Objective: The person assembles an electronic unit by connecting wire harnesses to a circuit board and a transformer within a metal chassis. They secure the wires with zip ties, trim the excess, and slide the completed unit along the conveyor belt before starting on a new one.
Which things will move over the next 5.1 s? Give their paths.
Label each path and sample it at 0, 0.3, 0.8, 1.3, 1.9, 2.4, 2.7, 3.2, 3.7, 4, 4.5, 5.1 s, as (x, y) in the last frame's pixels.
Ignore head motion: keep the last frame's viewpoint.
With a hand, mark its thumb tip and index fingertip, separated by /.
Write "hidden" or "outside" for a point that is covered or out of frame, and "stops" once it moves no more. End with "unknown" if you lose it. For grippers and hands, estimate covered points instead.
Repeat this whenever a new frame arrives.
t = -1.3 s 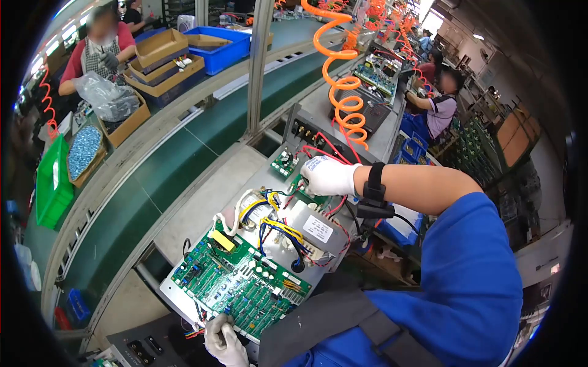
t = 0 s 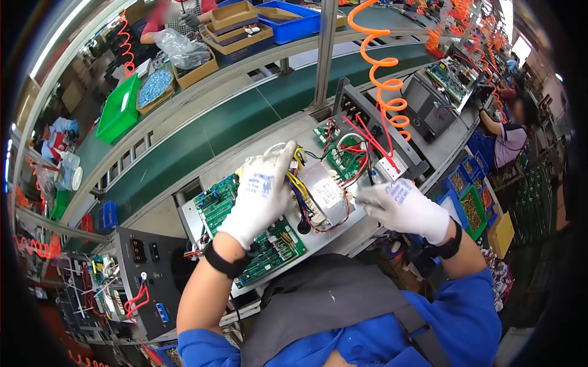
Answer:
long yellow and blue wire harness: (298, 188) (291, 206) (331, 253) (337, 233) (316, 224) stops
short yellow and black wire harness: (296, 158) (296, 158) (296, 158) (296, 158) (296, 158) (290, 157) (268, 180) (243, 168) (274, 184) (281, 170) stops
white cable with connector: (272, 150) (272, 150) (272, 150) (272, 150) (272, 150) (272, 150) (272, 150) (259, 154) (279, 112) (265, 132) (241, 131) (276, 95)
left hand: (281, 180)/(292, 147) (270, 225)/(275, 208) (304, 255)/(312, 227) (286, 187)/(282, 183) (302, 302)/(308, 290) (288, 171)/(287, 153) (279, 172)/(273, 169) (247, 166)/(248, 157) (253, 182)/(257, 173) (263, 145)/(264, 108) (217, 113)/(225, 107) (287, 100)/(289, 87)
right hand: (368, 204)/(367, 200) (385, 201)/(381, 200) (334, 256)/(322, 235) (365, 254)/(355, 251) (353, 95)/(337, 82) (326, 158)/(318, 150) (335, 140)/(332, 135) (272, 152)/(263, 146) (265, 106)/(263, 124) (255, 134)/(243, 125) (237, 127)/(238, 139) (265, 72)/(260, 72)

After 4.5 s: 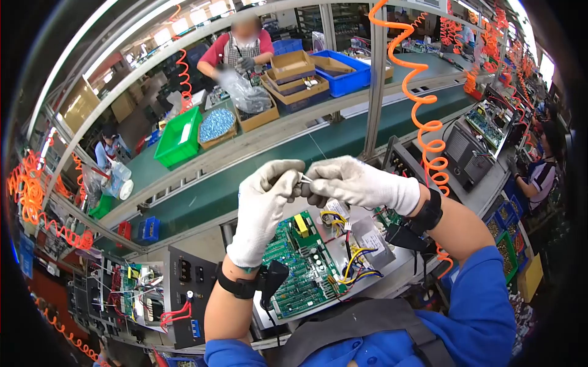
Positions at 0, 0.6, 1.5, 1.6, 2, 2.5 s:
white cable with connector: (308, 185) (336, 158) (374, 181) (378, 192) (388, 194) (383, 197)
left hand: (294, 172)/(299, 166) (349, 163)/(350, 150) (266, 179)/(260, 169) (255, 210)/(249, 200) (249, 263)/(246, 256) (253, 266)/(250, 256)
right hand: (311, 186)/(309, 194) (334, 139)/(328, 137) (352, 150)/(359, 151) (371, 164)/(373, 161) (381, 174)/(383, 169) (381, 175)/(381, 172)

